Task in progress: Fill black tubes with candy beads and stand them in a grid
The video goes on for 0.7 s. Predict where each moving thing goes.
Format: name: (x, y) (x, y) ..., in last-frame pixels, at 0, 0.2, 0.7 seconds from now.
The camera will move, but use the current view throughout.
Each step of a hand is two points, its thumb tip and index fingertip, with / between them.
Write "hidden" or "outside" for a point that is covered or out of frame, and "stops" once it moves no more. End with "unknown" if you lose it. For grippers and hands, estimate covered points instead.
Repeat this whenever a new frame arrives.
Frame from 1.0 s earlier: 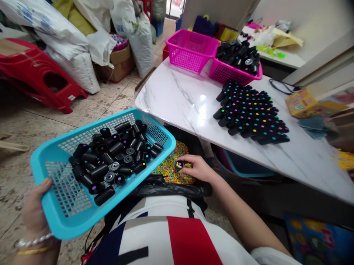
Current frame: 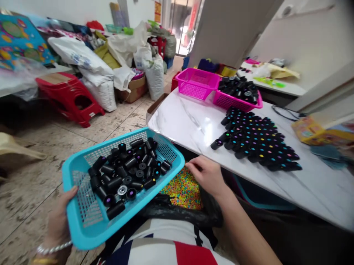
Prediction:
black tube: (165, 166) (166, 167) (187, 172)
left hand: (87, 188)/(87, 184) (87, 189)/(89, 184) (75, 190)/(79, 186)
right hand: (191, 161)/(191, 165) (164, 172)/(162, 166) (186, 176)/(184, 169)

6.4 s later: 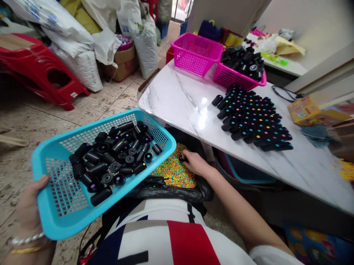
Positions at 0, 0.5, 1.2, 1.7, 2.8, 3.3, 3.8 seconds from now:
turquoise plastic basket of black tubes: (103, 169) (105, 167) (100, 169) (95, 171) hidden hidden (111, 167)
black tube with blue bead: (183, 158) (178, 162) (196, 155) (177, 163) (205, 154) (224, 127) hidden
right hand: (187, 162)/(182, 159) (180, 167)/(173, 161) (196, 159)/(192, 150) (182, 165)/(176, 161) (201, 158)/(203, 148) (220, 134)/(218, 135) (186, 137)/(183, 133)

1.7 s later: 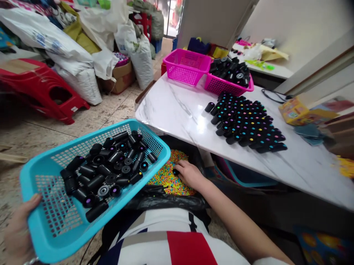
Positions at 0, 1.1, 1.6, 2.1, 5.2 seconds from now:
turquoise plastic basket of black tubes: (94, 184) hidden hidden (110, 179) (94, 178)
black tube with blue bead: (176, 171) (201, 160) (217, 132) hidden hidden
right hand: (181, 172)/(174, 169) (198, 164)/(199, 154) (214, 139)/(213, 140) (181, 145)/(178, 140) (177, 181)/(173, 172)

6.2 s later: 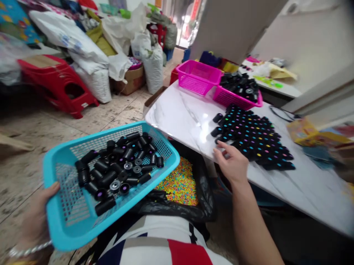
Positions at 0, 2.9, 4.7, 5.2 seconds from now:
turquoise plastic basket of black tubes: (111, 180) hidden (96, 176) (103, 176)
black tube with purple bead: hidden hidden (183, 180) (231, 159)
right hand: (216, 150)/(217, 143) (219, 152)/(223, 157) (183, 186)/(180, 175) (225, 163)/(233, 159)

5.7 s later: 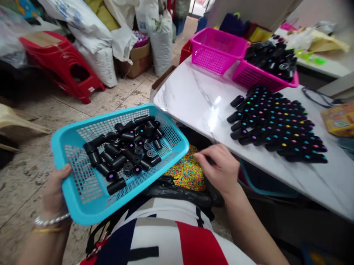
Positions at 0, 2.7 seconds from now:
right hand: (199, 155)/(201, 158) (192, 169)/(183, 164)

